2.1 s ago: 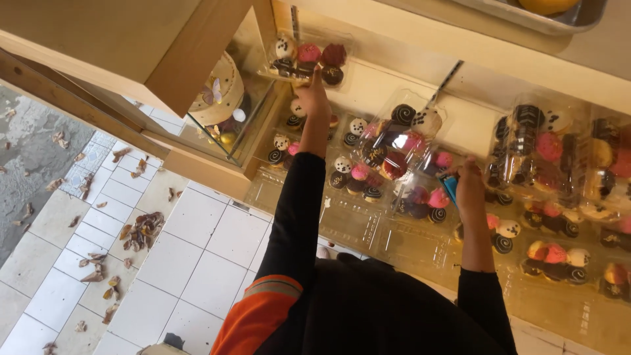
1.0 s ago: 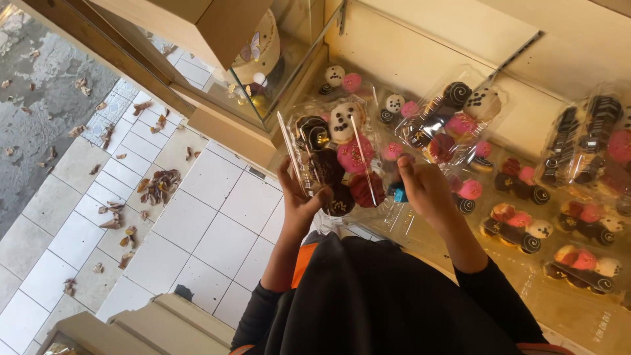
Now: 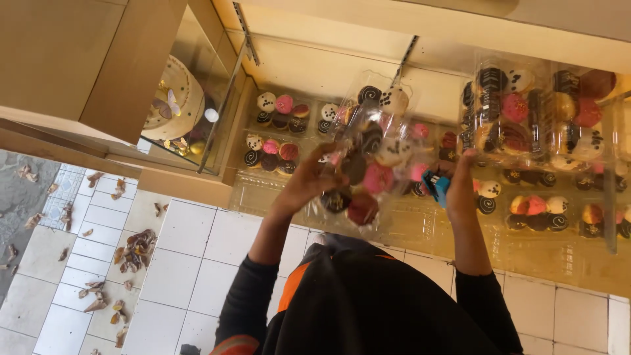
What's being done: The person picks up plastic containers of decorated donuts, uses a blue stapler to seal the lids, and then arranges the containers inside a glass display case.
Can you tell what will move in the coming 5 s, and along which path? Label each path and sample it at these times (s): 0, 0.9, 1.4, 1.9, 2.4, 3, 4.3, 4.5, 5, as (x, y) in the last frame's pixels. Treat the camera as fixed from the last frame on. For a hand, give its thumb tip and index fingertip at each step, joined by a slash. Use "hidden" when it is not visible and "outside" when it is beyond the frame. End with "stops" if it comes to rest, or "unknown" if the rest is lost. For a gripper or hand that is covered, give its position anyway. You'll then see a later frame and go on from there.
blue stapler: (437, 186) (419, 159) (431, 159) (436, 163) (368, 245) (330, 223) (321, 204) (321, 205) (335, 210)
clear plastic donut container: (367, 173) (363, 96) stops
clear plastic donut container: (271, 155) (271, 155) (271, 155) (264, 168) (260, 192) (266, 234) (282, 247) (283, 247) (277, 253)
left hand: (342, 179)/(343, 143) (256, 178)/(246, 170) (257, 218)/(264, 209) (278, 171)/(273, 183) (271, 197)/(274, 191) (290, 240)/(279, 221) (300, 261)/(291, 237) (300, 262)/(291, 237) (296, 266)/(288, 242)
right hand: (467, 156)/(429, 177) (441, 115)/(398, 120) (453, 121)/(420, 135) (479, 132)/(438, 159) (356, 207)/(366, 248) (318, 203)/(336, 220) (312, 184)/(326, 202) (314, 185)/(325, 203) (328, 176)/(319, 209)

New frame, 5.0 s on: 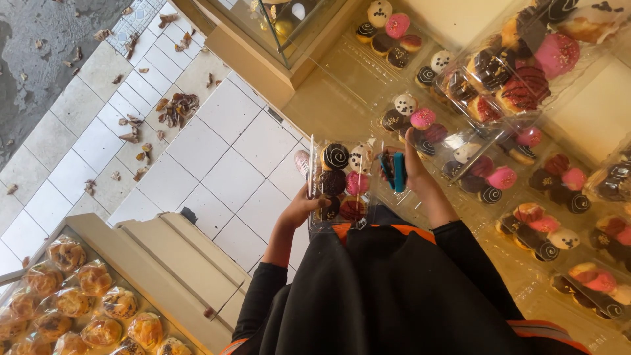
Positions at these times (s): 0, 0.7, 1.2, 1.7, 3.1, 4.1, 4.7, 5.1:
blue stapler: (394, 171) (385, 194) (427, 190) (470, 204) (492, 211) (509, 215) (443, 165) (430, 165)
clear plastic donut container: (344, 182) (314, 171) (333, 133) (384, 70) (375, 64) (375, 116) (386, 123) (384, 125)
left hand: (327, 202)/(328, 175) (294, 196)/(298, 156) (314, 157)/(305, 116) (354, 92)/(325, 63) (288, 99)/(311, 94) (355, 143)/(344, 120) (365, 159)/(354, 126) (369, 161)/(353, 127)
right hand: (410, 131)/(377, 159) (403, 147)/(370, 184) (468, 138)/(406, 163) (534, 151)/(459, 173) (566, 161)/(496, 198) (566, 163)/(489, 228) (453, 131)/(438, 164) (437, 136)/(443, 168)

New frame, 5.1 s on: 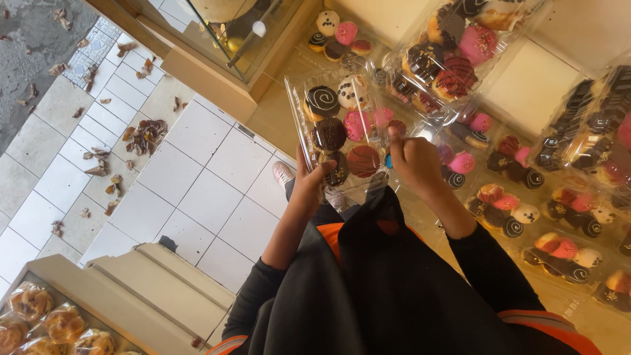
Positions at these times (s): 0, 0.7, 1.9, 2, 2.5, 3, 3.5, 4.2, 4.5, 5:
blue stapler: (389, 161) (388, 137) (422, 162) (424, 167) (380, 221) hidden hidden (363, 158) (348, 164) (344, 164)
clear plastic donut container: (341, 128) (345, 148) (320, 87) (320, 51) outside stops
clear plastic donut container: (339, 38) (339, 38) (339, 38) (339, 38) (339, 38) hidden hidden (310, 112) (300, 134) (295, 177)
left hand: (330, 164)/(313, 133) (329, 185)/(310, 142) (303, 120)/(290, 85) (298, 78)/(288, 46) (281, 124)/(285, 122) (322, 84)/(326, 83) (321, 82)/(326, 81) (300, 151)/(304, 138) (304, 171)/(297, 148) (300, 197)/(295, 169)
right hand: (391, 132)/(402, 162) (391, 105)/(399, 141) (465, 120)/(411, 147) (465, 129)/(412, 156) (357, 204)/(360, 224) (368, 182)/(372, 197) (373, 173)/(375, 190) (359, 134)/(357, 159) (344, 141)/(356, 169) (342, 142)/(356, 167)

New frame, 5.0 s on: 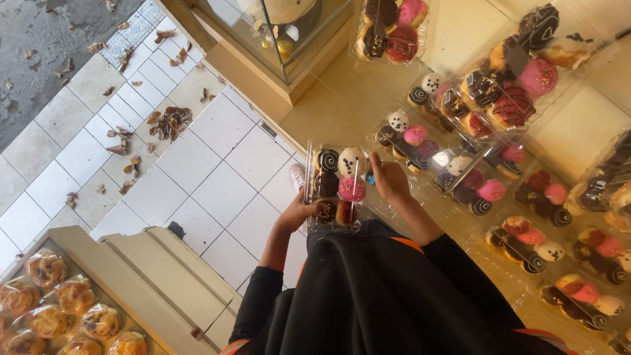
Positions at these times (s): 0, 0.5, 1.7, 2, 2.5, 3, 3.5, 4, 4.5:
blue stapler: (371, 178) (365, 169) (496, 125) (474, 94) (508, 176) (515, 178) (520, 185) (398, 217) (384, 205)
clear plastic donut container: (521, 71) (521, 71) (506, 36) (469, 3) (439, 22) stops
clear plastic donut container: (468, 114) (468, 114) (457, 92) (432, 57) (417, 51) stops
clear plastic donut container: (337, 187) (329, 199) outside stops
clear plastic donut container: (407, 141) (407, 141) (407, 141) (407, 141) (407, 141) (407, 141) (390, 152) (359, 182) (356, 183)
left hand: (323, 205)/(320, 177) (313, 219)/(310, 183) (313, 23)/(315, 6) (323, 166)/(323, 164) (364, 205)/(368, 206) (395, 169)/(388, 166) (387, 167)/(371, 167) (347, 193)/(350, 187) (348, 198)/(346, 180)
right hand: (372, 156)/(382, 183) (370, 155)/(368, 179) (552, 69)/(500, 69) (521, 36)/(471, 42) (562, 131)/(496, 116) (573, 142)/(515, 133) (578, 146)/(518, 167) (396, 199)/(394, 224) (387, 183)/(390, 207)

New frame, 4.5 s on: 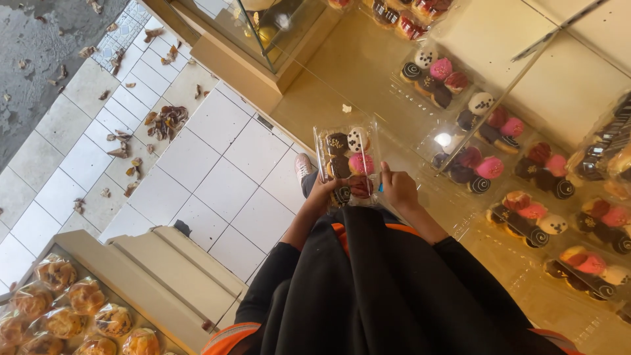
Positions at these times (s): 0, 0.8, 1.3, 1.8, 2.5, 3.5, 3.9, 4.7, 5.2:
blue stapler: (381, 186) (400, 188) (413, 196) (413, 194) (410, 194) (412, 195) (418, 195) (434, 206) (428, 197)
clear plastic donut container: (348, 165) (332, 137) (317, 115) (317, 117) (316, 111) (322, 102) (308, 90) stops
clear plastic donut container: (434, 77) (434, 77) (434, 77) (434, 77) (434, 77) (434, 77) (434, 77) (424, 83) (390, 116)
left hand: (343, 181)/(341, 164) (326, 145)/(328, 142) (317, 125)/(307, 123) (355, 108)/(353, 107) (241, 112)/(227, 108) (339, 125)/(349, 107) (370, 132)/(362, 123) (418, 101)/(401, 108) (374, 130)/(380, 130)
right hand: (382, 163)/(387, 187) (406, 152)/(390, 179) (423, 163)/(403, 186) (422, 160)/(402, 183) (420, 161)/(399, 181) (429, 161)/(401, 176) (435, 163)/(409, 176) (461, 178)/(426, 189) (456, 167)/(420, 176)

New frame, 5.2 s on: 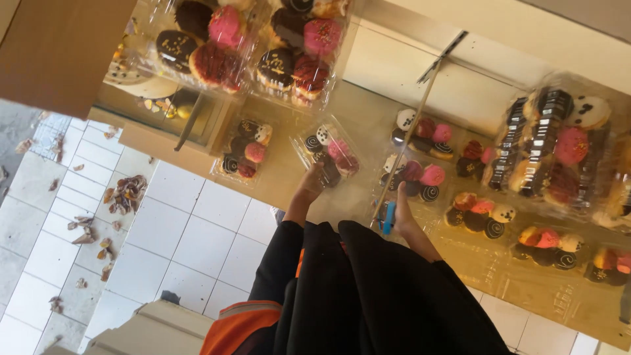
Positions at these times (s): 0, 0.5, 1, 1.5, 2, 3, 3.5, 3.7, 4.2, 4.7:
blue stapler: (387, 217) (352, 209) (344, 200) (340, 194) (386, 235) (338, 203) (389, 194) (381, 203) (365, 212) (361, 194)
clear plastic donut container: (328, 153) (310, 199) (307, 210) (302, 216) (243, 140) (236, 144) stops
clear plastic donut container: (412, 178) (412, 178) (412, 178) (412, 178) (412, 178) (334, 183) (345, 188) (337, 193) (338, 200) (334, 200)
left hand: (321, 163)/(327, 161) (306, 211)/(303, 192) (300, 222)/(297, 200) (289, 223)/(284, 195) (235, 143)/(229, 135) (320, 205)/(330, 204) (338, 199)/(337, 199) (330, 203)/(331, 198) (329, 210)/(325, 196) (322, 216)/(319, 196)
right hand: (405, 182)/(375, 198) (345, 186)/(357, 209) (338, 177)/(347, 201) (338, 168)/(338, 193) (377, 247)/(384, 229) (318, 191)/(318, 188) (370, 180)/(370, 177) (360, 190)/(361, 188) (356, 192)/(361, 195) (357, 172)/(367, 189)

